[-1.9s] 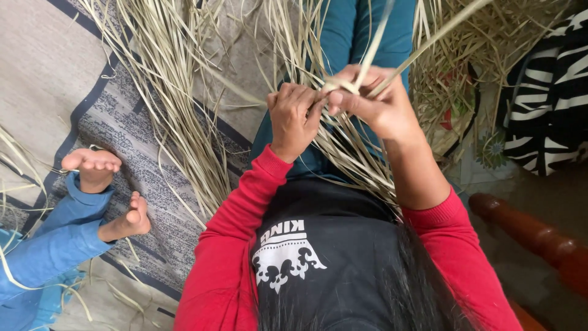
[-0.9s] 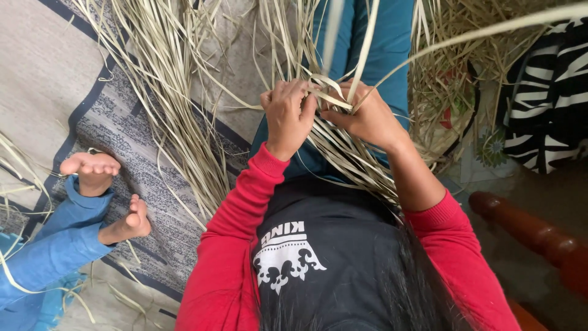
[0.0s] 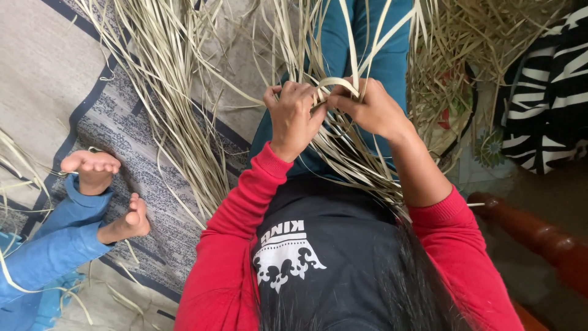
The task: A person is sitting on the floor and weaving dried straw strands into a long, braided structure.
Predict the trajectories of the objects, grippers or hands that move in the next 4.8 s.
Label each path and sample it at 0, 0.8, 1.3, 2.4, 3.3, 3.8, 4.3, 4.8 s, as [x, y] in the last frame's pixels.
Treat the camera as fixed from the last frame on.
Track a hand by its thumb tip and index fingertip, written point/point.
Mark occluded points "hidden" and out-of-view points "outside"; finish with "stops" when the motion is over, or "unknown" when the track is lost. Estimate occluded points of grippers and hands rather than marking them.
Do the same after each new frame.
partly woven bundle of straw strands: [323, 110] [323, 106] [318, 108] [325, 111] [324, 109] [313, 107] [344, 98] [319, 112]
left hand: [329, 99]/[320, 102] [328, 101]/[326, 95] [318, 90]/[315, 90] [332, 95]/[321, 106] [331, 93]/[322, 100] [317, 86]/[313, 89] [356, 64]/[354, 61] [208, 77]/[221, 79]
right hand: [335, 102]/[334, 105] [324, 80]/[333, 77] [334, 109]/[344, 108] [334, 109]/[334, 104] [342, 96]/[341, 96] unknown

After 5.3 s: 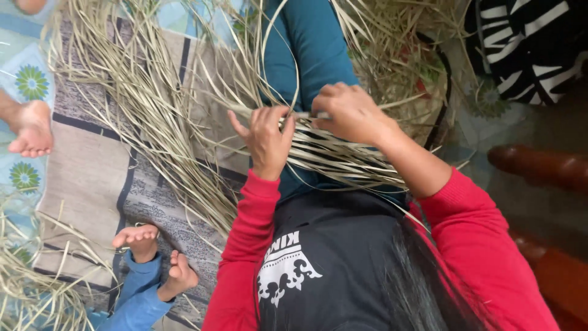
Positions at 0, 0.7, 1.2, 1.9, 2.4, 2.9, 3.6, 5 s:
partly woven bundle of straw strands: [296, 125] [293, 133] [294, 154] [290, 161] [291, 155] [297, 151] [298, 153] [298, 156]
left hand: [294, 116]/[288, 111] [286, 123]/[280, 129] [288, 157]/[285, 157] [283, 171]/[278, 172] [284, 156]/[281, 158] [281, 154]/[280, 156] [284, 150]/[286, 153] [289, 148]/[288, 150]
right hand: [318, 124]/[319, 108] [310, 121]/[307, 122] [303, 131]/[301, 136] [306, 145]/[295, 148] [305, 146]/[302, 146] [308, 147]/[305, 146] [297, 142]/[290, 141] [294, 150]/[293, 146]

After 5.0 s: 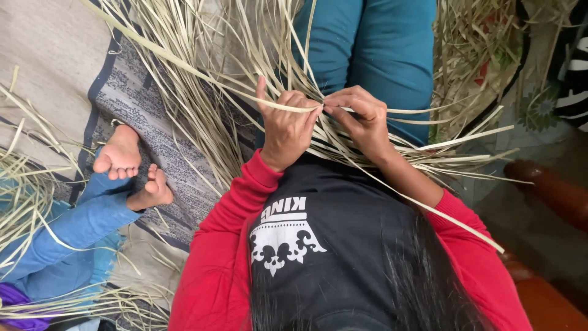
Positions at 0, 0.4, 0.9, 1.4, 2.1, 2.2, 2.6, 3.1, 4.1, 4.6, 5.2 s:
partly woven bundle of straw strands: [322, 112] [324, 118] [323, 122] [332, 124] [327, 112] [319, 114] [323, 112] [298, 123] [337, 75] [332, 73] [333, 69]
left hand: [322, 103]/[319, 105] [328, 109]/[323, 107] [323, 113]/[323, 106] [329, 114]/[327, 114] [343, 107]/[333, 99] [335, 88]/[332, 90] [243, 63]/[205, 49] [301, 140]/[276, 120] [325, 84]/[328, 58] outside [313, 78]/[309, 77]
right hand: [326, 107]/[328, 102] [326, 114]/[327, 106] [328, 118]/[330, 112] [340, 124]/[340, 124] [454, 222]/[464, 150] [451, 237]/[435, 182] [541, 171]/[547, 170] [315, 116]/[302, 107] [360, 67]/[354, 63] [363, 63]/[358, 59] [355, 59]/[352, 50]

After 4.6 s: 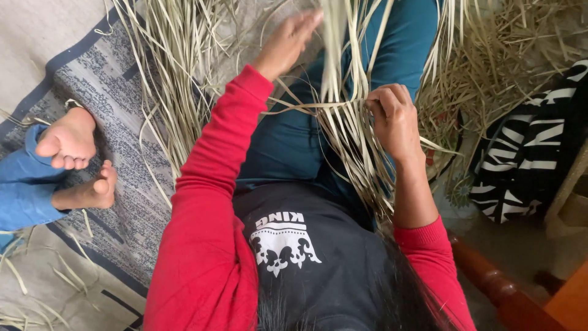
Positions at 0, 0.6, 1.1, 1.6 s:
partly woven bundle of straw strands: [344, 104] [348, 101] [352, 103] [365, 102]
left hand: [316, 21]/[321, 20] [327, 103]/[323, 101] [339, 107]/[340, 105] [339, 104]/[344, 100]
right hand: [371, 104]/[371, 99] [369, 97]/[372, 90] [344, 77]/[355, 86] unknown

